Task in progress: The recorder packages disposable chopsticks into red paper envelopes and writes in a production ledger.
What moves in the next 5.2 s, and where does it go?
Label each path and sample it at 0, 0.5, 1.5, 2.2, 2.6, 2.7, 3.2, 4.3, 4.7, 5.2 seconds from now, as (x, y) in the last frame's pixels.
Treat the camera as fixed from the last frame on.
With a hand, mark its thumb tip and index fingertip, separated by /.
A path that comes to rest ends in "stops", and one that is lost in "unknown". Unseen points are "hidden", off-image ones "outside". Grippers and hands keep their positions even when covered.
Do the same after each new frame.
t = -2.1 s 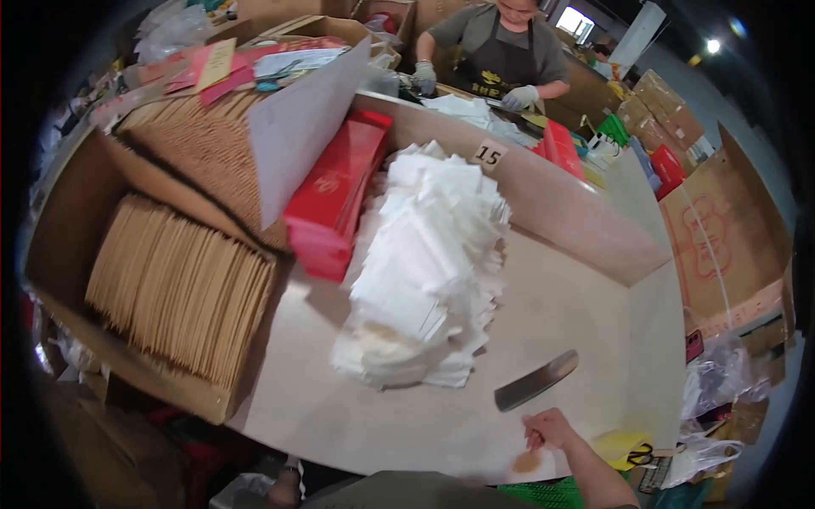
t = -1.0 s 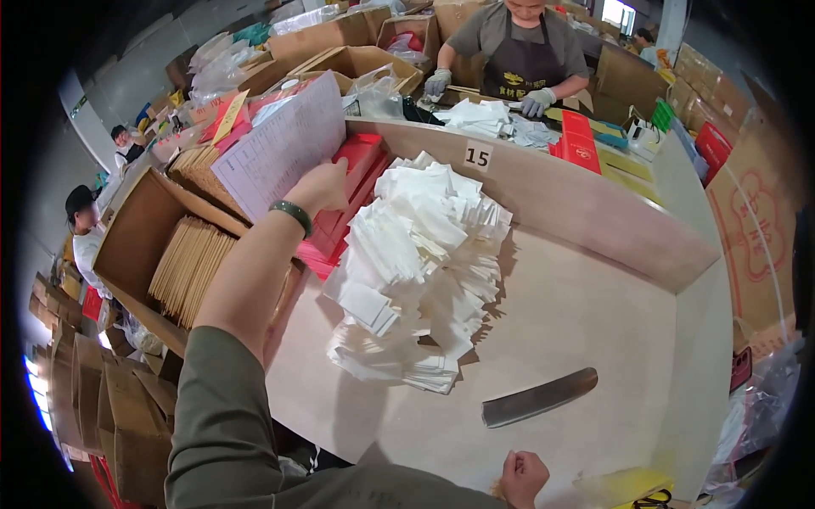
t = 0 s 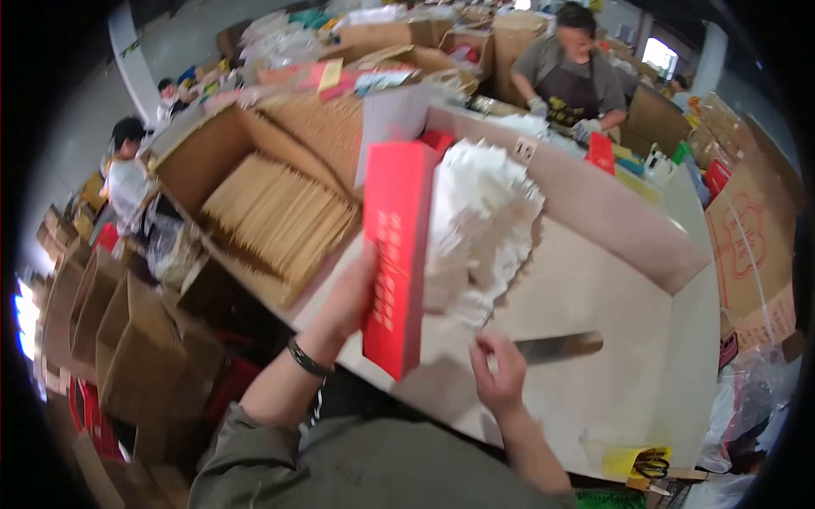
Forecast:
stack of red envelopes: (397, 255) (354, 360) (327, 391) (400, 429) (394, 354) (400, 360) (460, 371) (486, 398) (493, 386) (493, 386)
curved metal guide: (556, 347) (556, 347) (556, 347) (556, 347) (556, 347) (556, 347) (556, 347) (556, 347) (556, 347) (528, 348)
left hand: (371, 241)/(401, 244) (335, 352)/(373, 347) (344, 357)/(346, 343) (394, 449)/(402, 418) (369, 339)/(430, 327) (384, 338)/(430, 335) (420, 371)/(437, 331) (439, 396)/(444, 368) (417, 353)/(415, 327) (453, 356)/(463, 318)
right hand: (472, 352)/(478, 345) (378, 377)/(383, 371) (336, 391)/(322, 356) (380, 373)/(366, 397) (408, 401)/(383, 384) (414, 411)/(385, 397) (481, 410)/(503, 388) (563, 400)/(569, 392) (560, 385)/(574, 362) (477, 352)/(478, 338)

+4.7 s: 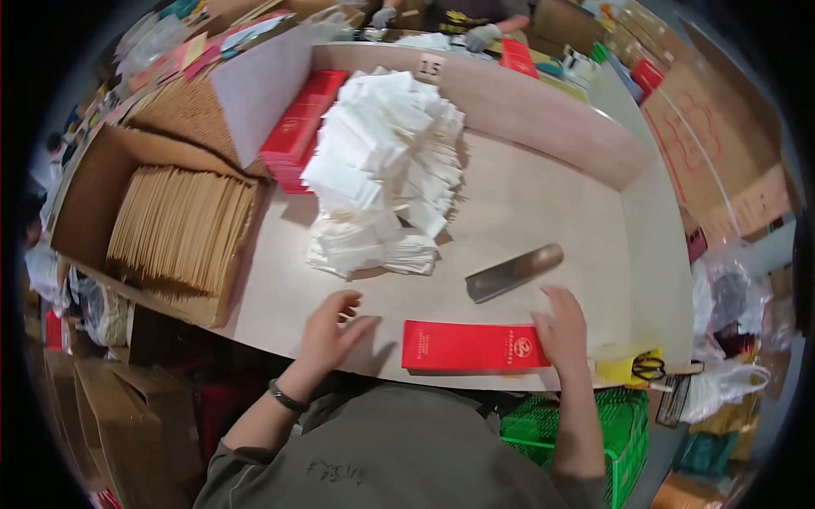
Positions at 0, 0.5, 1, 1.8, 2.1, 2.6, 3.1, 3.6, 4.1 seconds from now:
curved metal guide: (514, 274) (494, 290) (482, 358) (359, 343) (325, 336) (325, 336) (325, 336) (325, 336) (394, 315)
red paper envelope: hidden hidden hidden (477, 346) (462, 350) (467, 345) (469, 345) (472, 346) (560, 289)
folded white napkin: hidden hidden hidden hidden (377, 246) (359, 340) (356, 342) hidden hidden
pair of wooden chopsticks: hidden hidden hidden hidden hidden (191, 237) (326, 342) hidden hidden
left hand: (375, 325)/(363, 298) (415, 320)/(413, 278) (423, 396)/(437, 366) (348, 366)/(353, 323) (209, 254)/(199, 242) (191, 244)/(190, 246) (280, 341)/(284, 339) (393, 338)/(393, 316) (380, 382)/(384, 354)
right hand: (534, 314)/(543, 287) (439, 306)/(435, 291) (430, 375)/(440, 343) (401, 348)/(409, 349) (381, 257)/(387, 249) (383, 346)/(385, 338) (408, 365)/(420, 351) (403, 358)/(406, 334) (466, 350)/(466, 327)

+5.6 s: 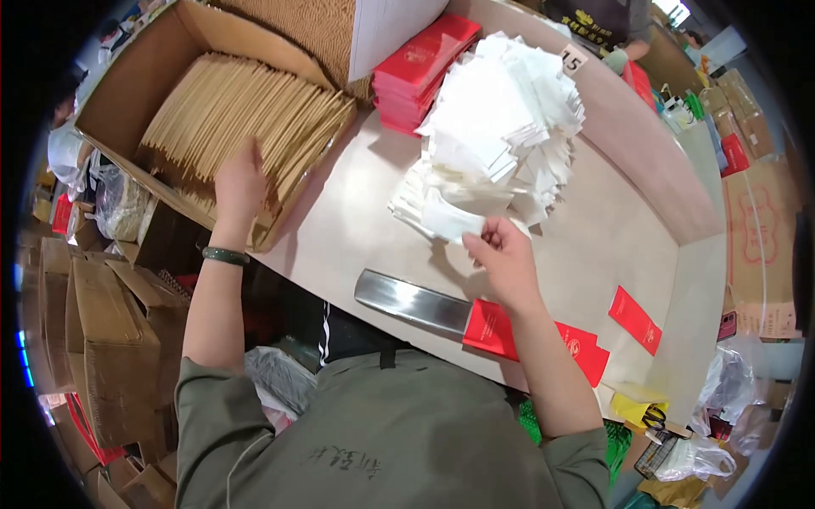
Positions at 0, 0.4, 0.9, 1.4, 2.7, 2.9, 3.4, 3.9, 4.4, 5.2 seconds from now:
curved metal guide: (415, 305) (415, 305) (415, 305) (415, 305) (415, 305) (415, 305) (461, 288) (435, 282) (416, 312) (413, 296)
red paper envelope: (516, 335) (539, 339) (536, 337) (533, 334) (527, 334) (529, 340) (616, 320) (638, 313) stops
red paper envelope: hidden hidden hidden hidden hidden hidden hidden hidden (540, 341) (639, 301)
folded white napkin: (452, 221) (433, 299) (433, 299) (419, 286) hidden hidden hidden hidden hidden hidden
pair of wooden chopsticks: hidden (395, 262) (388, 290) (382, 233) (435, 305) (431, 287) hidden hidden hidden hidden
left hand: (258, 148)/(256, 152) (343, 265)/(352, 262) (334, 273)/(329, 271) (337, 245)/(335, 246) (413, 302)/(413, 295) (415, 283)/(416, 269) (404, 314)/(406, 286) (401, 318)/(404, 293) (383, 322)/(403, 283) (243, 147)/(244, 135)
right hand: (463, 241)/(468, 236) (461, 323)/(469, 310) (456, 347)/(458, 320) (421, 307)/(430, 293) (455, 338)/(469, 317) (461, 328)/(473, 305) (540, 309)/(557, 307) (472, 328)/(485, 321) (463, 321)/(469, 318) (531, 218)/(531, 218)

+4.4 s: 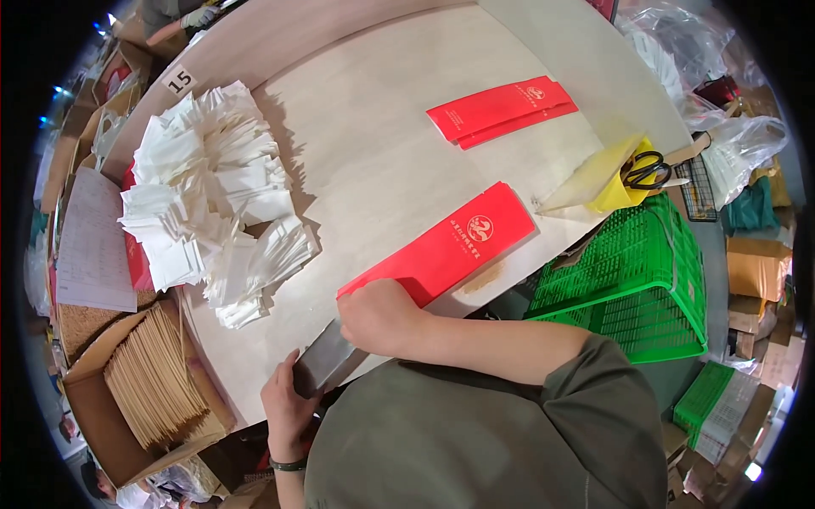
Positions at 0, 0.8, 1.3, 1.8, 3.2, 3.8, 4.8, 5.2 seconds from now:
curved metal guide: (326, 356) (305, 355) (305, 355) (305, 355) (385, 328) (346, 323) (323, 350) (323, 350)
red paper envelope: (441, 251) (488, 95) stops
red paper envelope: hidden hidden hidden hidden hidden (433, 258) (407, 281) (423, 267)
folded white napkin: hidden (280, 209) (260, 349) (295, 350) hidden hidden hidden hidden
folded white napkin: hidden hidden hidden hidden hidden hidden (281, 213) (305, 360)
pair of wooden chopsticks: hidden hidden (213, 357) (275, 352) hidden hidden hidden hidden
left hand: (322, 382)/(297, 350) (173, 382)/(166, 375) (233, 385)/(238, 379) (258, 382)/(264, 385) (394, 379)/(372, 350) (348, 362)/(321, 339) (188, 382)/(185, 383) (194, 376)/(196, 382)
right hand: (352, 328)/(356, 318) (300, 195)/(304, 192) (295, 329)/(283, 322) (327, 343)/(317, 332) (407, 325)/(389, 299) (376, 305)/(387, 297) (340, 204)/(341, 199) (345, 325)/(338, 318)

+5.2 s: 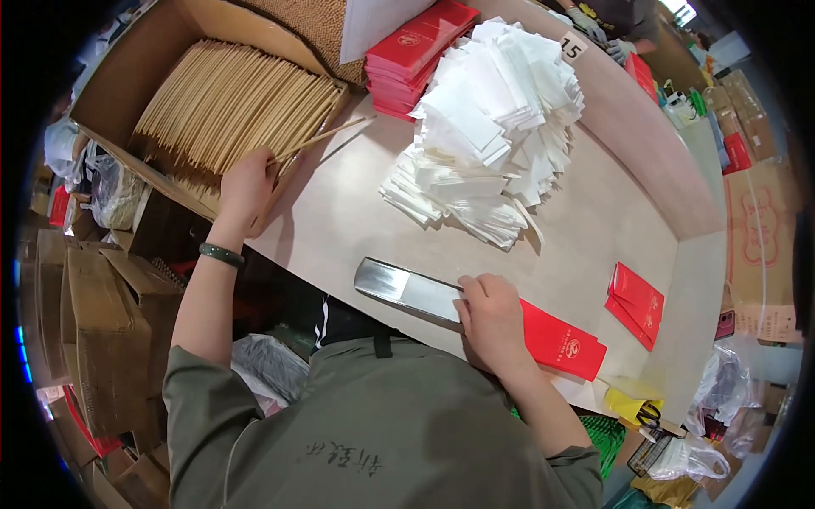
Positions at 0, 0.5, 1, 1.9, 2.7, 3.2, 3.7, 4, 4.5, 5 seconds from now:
curved metal guide: (410, 291) (410, 291) (410, 291) (410, 291) (432, 303) (487, 306) (455, 312) (401, 288) stops
red paper envelope: (540, 336) (543, 338) (546, 338) (535, 337) (555, 341) (641, 301) stops
pair of wooden chopsticks: (318, 137) (312, 136) (312, 172) (394, 290) hidden hidden hidden hidden hidden hidden
left hand: (280, 162)/(269, 165) (251, 167)/(247, 169) (302, 211)/(290, 198) (352, 280)/(354, 277) (420, 310)/(427, 276) (446, 344)/(449, 320) (435, 328)/(439, 303) (196, 278)/(170, 257) (106, 358)/(107, 371) (112, 352)/(112, 349)
right hand: (458, 305)/(462, 296) (481, 318)/(485, 309) (474, 315)/(478, 307) (470, 338)/(489, 326) (481, 325)/(492, 314) (485, 332)/(503, 311) (489, 312)/(494, 310) (494, 294)/(501, 298) (363, 263)/(374, 260) (348, 264)/(358, 259)

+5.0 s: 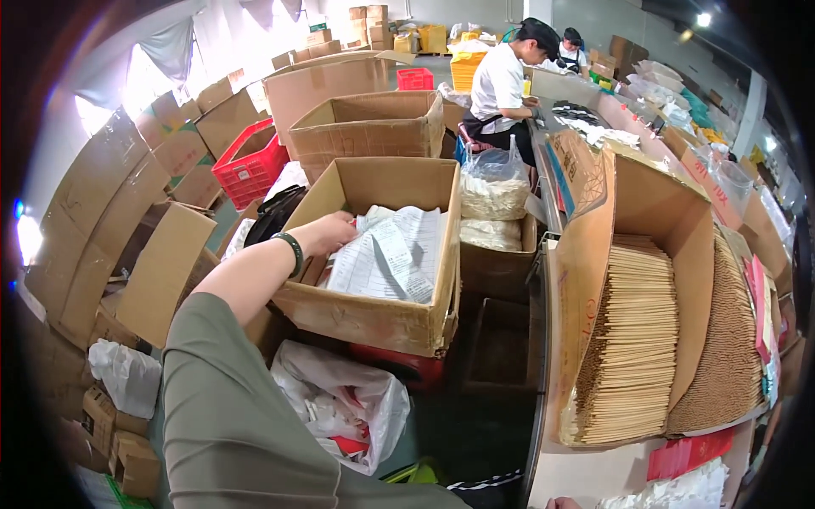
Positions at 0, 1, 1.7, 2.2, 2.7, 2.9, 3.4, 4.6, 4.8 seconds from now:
paper production ledger: (369, 227) (333, 188) hidden outside outside stops
left hand: (351, 242)/(351, 237) (322, 190)/(328, 183) outside outside outside outside unknown
right hand: (552, 504)/(554, 504) outside unknown

